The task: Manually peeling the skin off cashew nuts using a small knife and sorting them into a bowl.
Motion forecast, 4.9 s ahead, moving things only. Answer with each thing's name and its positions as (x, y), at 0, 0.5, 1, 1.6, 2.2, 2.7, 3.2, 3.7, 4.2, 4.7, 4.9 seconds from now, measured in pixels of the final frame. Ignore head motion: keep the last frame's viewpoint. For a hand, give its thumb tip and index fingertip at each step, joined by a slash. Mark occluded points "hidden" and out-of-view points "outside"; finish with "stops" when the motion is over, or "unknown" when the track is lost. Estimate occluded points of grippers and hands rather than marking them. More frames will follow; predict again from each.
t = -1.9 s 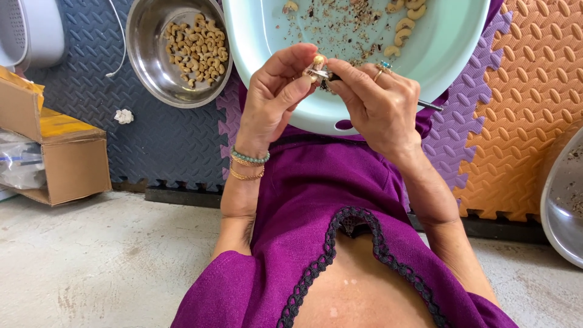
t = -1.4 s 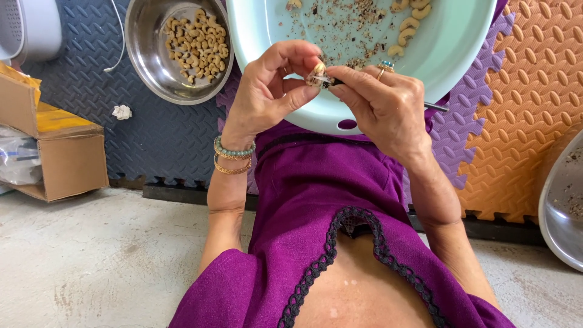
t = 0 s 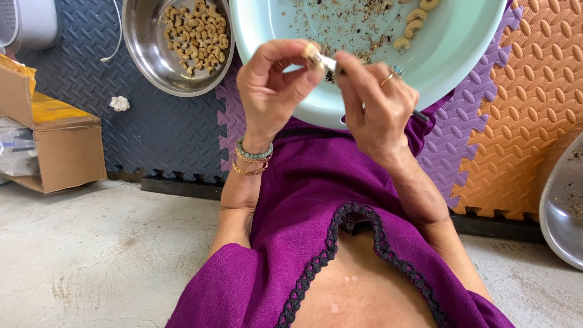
partly peeled cashew nut: (312, 56) (318, 52) (323, 58) (320, 58) (320, 69) (319, 66) (320, 68) (324, 63) stops
small black-handled knife: (341, 68) (345, 73) (347, 71) (349, 74) (347, 78) (346, 82) (343, 81) (352, 69) (346, 80) stops
left hand: (322, 78)/(306, 50) (322, 80)/(312, 40) (324, 82)/(314, 46) (319, 80)/(316, 43) (324, 91)/(317, 57) (321, 90)/(314, 54) (319, 91)/(315, 52) (317, 84)/(317, 45) (325, 84)/(311, 48) stops
right hand: (341, 68)/(341, 52) (347, 78)/(343, 61) (345, 76)/(342, 60) (347, 79)/(343, 62) (345, 84)/(342, 67) (342, 87)/(339, 72) (341, 85)/(337, 71) (351, 76)/(348, 60) (345, 79)/(344, 64) stops

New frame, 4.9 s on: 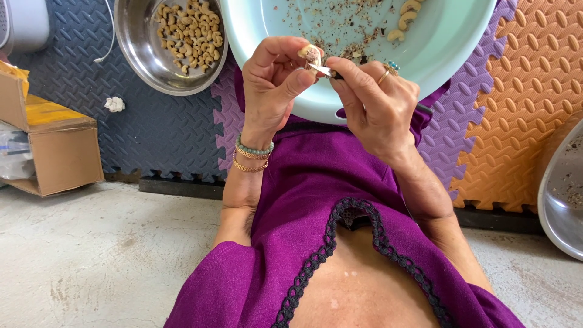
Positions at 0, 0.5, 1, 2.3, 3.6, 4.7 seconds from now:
left hand: (314, 81)/(301, 45) (306, 74)/(300, 37) (312, 78)/(301, 36) (310, 80)/(307, 41) (308, 78)/(307, 43) (292, 63)/(311, 44)
right hand: (335, 75)/(333, 60) (334, 78)/(332, 61) (335, 72)/(333, 58) (334, 70)/(330, 58) (335, 70)/(333, 58) (340, 64)/(338, 51)

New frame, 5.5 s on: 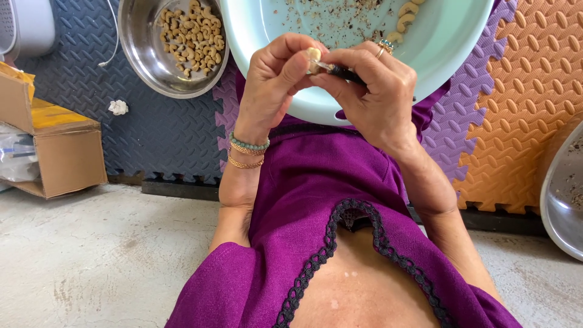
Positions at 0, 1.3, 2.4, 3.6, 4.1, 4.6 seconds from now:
small black-handled knife: (344, 73) (334, 70) (346, 51) (340, 75) (378, 89) (355, 61)
left hand: (307, 61)/(315, 47) (315, 81)/(314, 36) (313, 70)/(313, 39) (320, 90)/(320, 51) (317, 89)/(319, 52) (315, 83)/(312, 42)
right hand: (311, 76)/(327, 57) (331, 77)/(328, 61) (343, 58)/(337, 40) (341, 72)/(337, 61) (346, 59)/(334, 55) (350, 62)/(352, 47)

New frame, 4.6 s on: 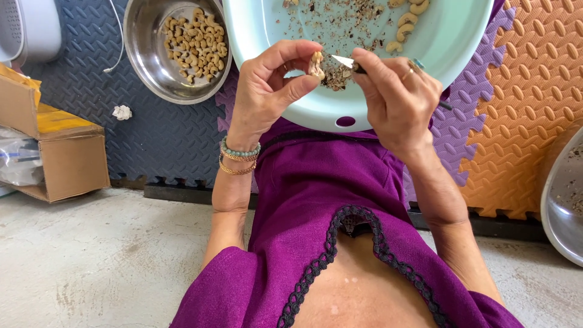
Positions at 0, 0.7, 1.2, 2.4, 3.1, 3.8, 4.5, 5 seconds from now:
small black-handled knife: (358, 67) (342, 74) (355, 68) (344, 86) (341, 88) (337, 79) (346, 81) (345, 82)
left hand: (319, 88)/(317, 49) (319, 90)/(316, 52) (318, 91)/(315, 52) (321, 93)/(319, 54) (323, 96)/(317, 66) (322, 94)/(314, 62) (321, 86)/(314, 53) (323, 88)/(315, 54)
right hand: (353, 68)/(355, 54) (343, 71)/(340, 61) (351, 70)/(351, 56) (342, 92)/(337, 77) (341, 90)/(336, 79) (336, 78)/(334, 65) (343, 85)/(338, 71) (344, 79)/(341, 68)

